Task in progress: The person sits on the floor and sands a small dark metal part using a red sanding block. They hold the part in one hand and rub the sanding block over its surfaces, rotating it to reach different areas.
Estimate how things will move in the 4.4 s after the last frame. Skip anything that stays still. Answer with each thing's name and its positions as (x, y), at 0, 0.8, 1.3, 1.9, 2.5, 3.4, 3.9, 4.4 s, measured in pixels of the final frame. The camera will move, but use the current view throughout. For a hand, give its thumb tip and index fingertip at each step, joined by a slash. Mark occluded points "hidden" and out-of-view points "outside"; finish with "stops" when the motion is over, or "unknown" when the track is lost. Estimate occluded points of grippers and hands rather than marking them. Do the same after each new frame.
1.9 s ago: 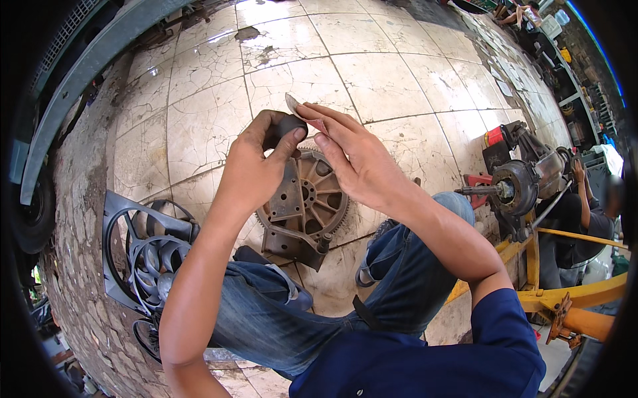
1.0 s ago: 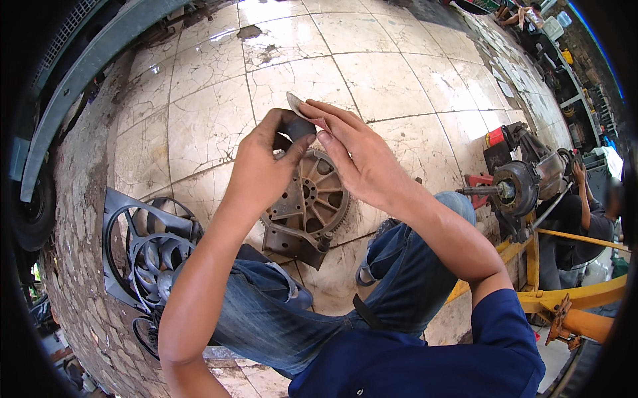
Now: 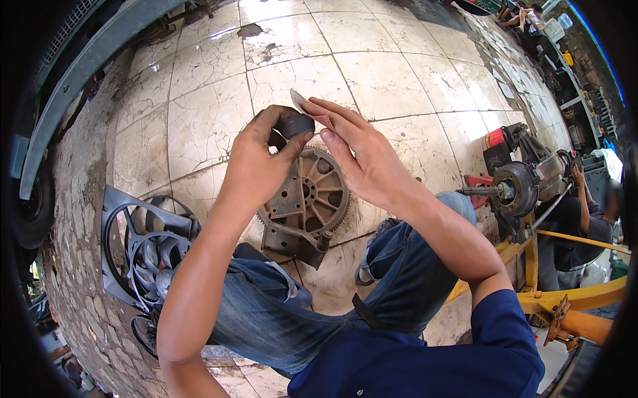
small dark cylindrical bushing: (296, 125) (304, 130) (299, 130) (293, 129) (296, 129) (295, 128) (304, 138) (297, 131)
left hand: (305, 137)/(297, 124) (302, 139)/(296, 126) (298, 139)/(292, 125) (297, 141)/(289, 126) (299, 144)/(290, 124) (300, 139)/(290, 125) (299, 143)/(295, 129) (292, 139)/(293, 128)

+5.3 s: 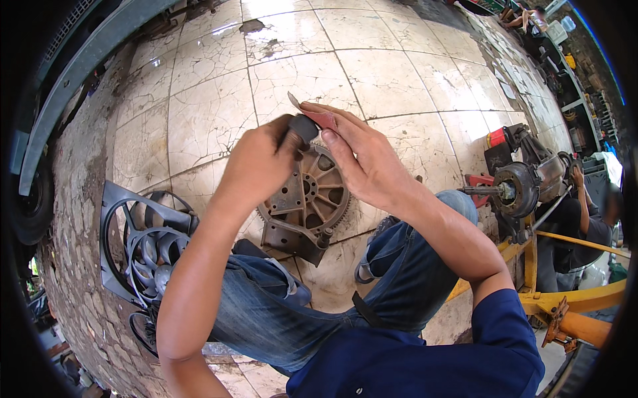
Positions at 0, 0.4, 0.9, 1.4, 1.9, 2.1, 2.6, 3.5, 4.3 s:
red sandpaper sheet: (316, 115) (317, 119) (313, 115) (318, 111) (318, 115) (317, 115) (317, 112) (317, 113) (328, 121)
left hand: (294, 134)/(298, 132) (290, 126)/(290, 132) (305, 142)/(298, 129) (301, 130)/(297, 132) (293, 131)/(292, 127) (289, 127)/(289, 124) (295, 133)/(293, 126) (294, 134)/(294, 133) (304, 139)/(307, 135)

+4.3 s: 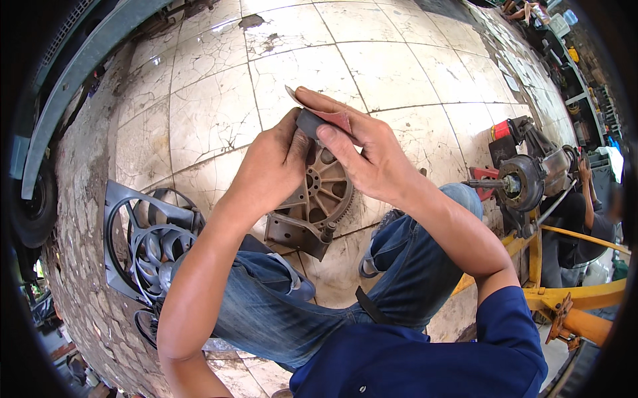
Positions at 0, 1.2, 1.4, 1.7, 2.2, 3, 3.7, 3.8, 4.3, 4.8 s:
small dark cylindrical bushing: (311, 123) (310, 125) (329, 148) (329, 146) (327, 140) (314, 135) (319, 128) (305, 120) (323, 131) (326, 137)
red sandpaper sheet: (326, 114) (328, 111) (323, 113) (322, 114) (330, 118) (332, 136) (325, 109) (325, 108) (330, 114) (330, 114)
left hand: (304, 134)/(306, 129) (311, 138)/(303, 130) (320, 150)/(313, 140) (320, 149)/(311, 139) (315, 153)/(305, 135) (305, 137)/(288, 141) (306, 134)/(295, 132) (299, 129)/(289, 124) (310, 138)/(301, 123) (312, 150)/(305, 138)
right hand: (322, 128)/(302, 100) (325, 119)/(303, 109) (326, 119)/(305, 108) (325, 112)/(302, 113) (343, 94)/(313, 112) (339, 100)/(309, 121) (326, 114)/(305, 116) (323, 117)/(306, 112) (332, 109)/(310, 109) (348, 91)/(315, 108)

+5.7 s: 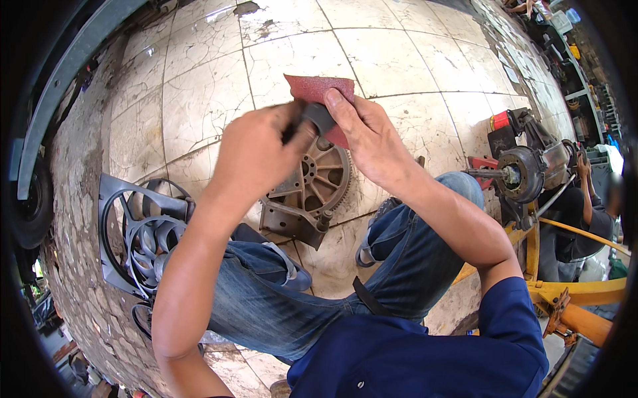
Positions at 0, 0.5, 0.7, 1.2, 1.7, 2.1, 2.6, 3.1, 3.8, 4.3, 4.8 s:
small dark cylindrical bushing: (318, 117) (315, 118) (325, 132) (302, 102) (316, 110) (324, 99) (329, 91) (311, 127) (280, 180) (273, 184) (274, 192)
red sandpaper sheet: (323, 98) (330, 99) (333, 98) (327, 101) (323, 95) (330, 84) (325, 106) (300, 139) (269, 181) (257, 190) (260, 191)
left hand: (307, 122)/(294, 119) (307, 129)/(301, 127) (307, 133)/(299, 134) (299, 111)/(291, 116) (309, 115)/(301, 120) (317, 116)/(306, 114) (320, 111)/(315, 103) (277, 135)/(290, 119) (253, 192)/(269, 174) (237, 200)/(251, 176) (243, 203)/(256, 177)
right hand: (327, 90)/(307, 112) (350, 63)/(314, 87) (355, 62)/(319, 84) (329, 83)/(313, 115) (322, 92)/(312, 113) (311, 107)/(313, 98) (326, 83)/(334, 53) (304, 136)/(296, 106) (288, 194)/(275, 166) (278, 202)/(272, 173) (279, 205)/(277, 175)

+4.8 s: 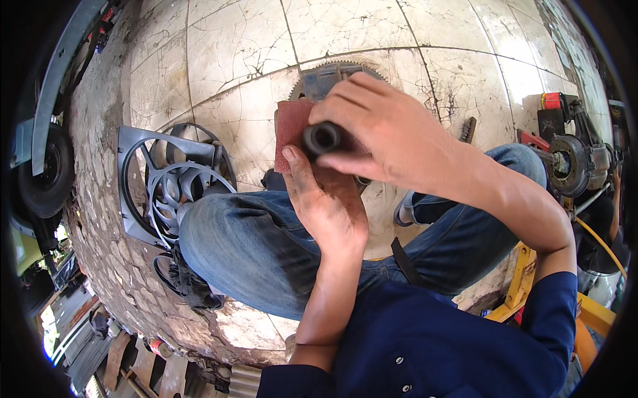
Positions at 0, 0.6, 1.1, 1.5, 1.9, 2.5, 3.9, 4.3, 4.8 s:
small dark cylindrical bushing: (323, 138) (324, 153) (328, 120) (324, 149) (324, 165) (327, 148) (353, 109) (339, 122) (334, 126)
red sandpaper sheet: (304, 136) (306, 139) (321, 143) (307, 142) (305, 138) (306, 141) (314, 143) stops
left hand: (282, 151)/(298, 119) (280, 156)/(305, 121) (278, 154)/(305, 120) (276, 156)/(304, 124) (275, 158)/(305, 124) (281, 155)/(307, 126) (267, 174)/(289, 120) (272, 168)/(299, 116) (280, 169)/(301, 112)
right hand: (328, 155)/(327, 117) (331, 165)/(323, 129) (335, 146)/(325, 109) (329, 162)/(325, 124) (330, 176)/(326, 138) (331, 163)/(333, 126) (366, 132)/(338, 88) (359, 141)/(321, 101) (354, 150)/(321, 108)

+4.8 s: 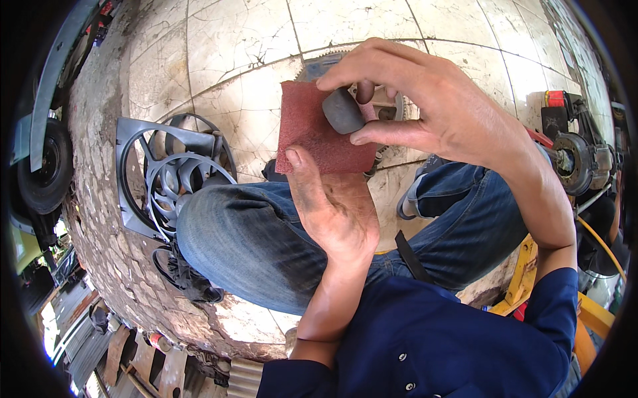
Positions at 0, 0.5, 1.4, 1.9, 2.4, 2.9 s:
small dark cylindrical bushing: (343, 111) (342, 115) (339, 122) (351, 75) (366, 39) (364, 25)
red sandpaper sheet: (320, 130) (322, 130) (313, 131) (310, 131) (391, 87) (341, 86)
left hand: (285, 155)/(307, 98) (299, 147)/(312, 92) (293, 145)/(298, 111) (286, 154)/(275, 118) (360, 113)/(379, 72) (326, 86)/(329, 85)
right hand: (363, 138)/(330, 92) (362, 146)/(334, 98) (359, 139)/(333, 103) (355, 99)/(355, 58) (361, 55)/(371, 23) (350, 44)/(366, 13)

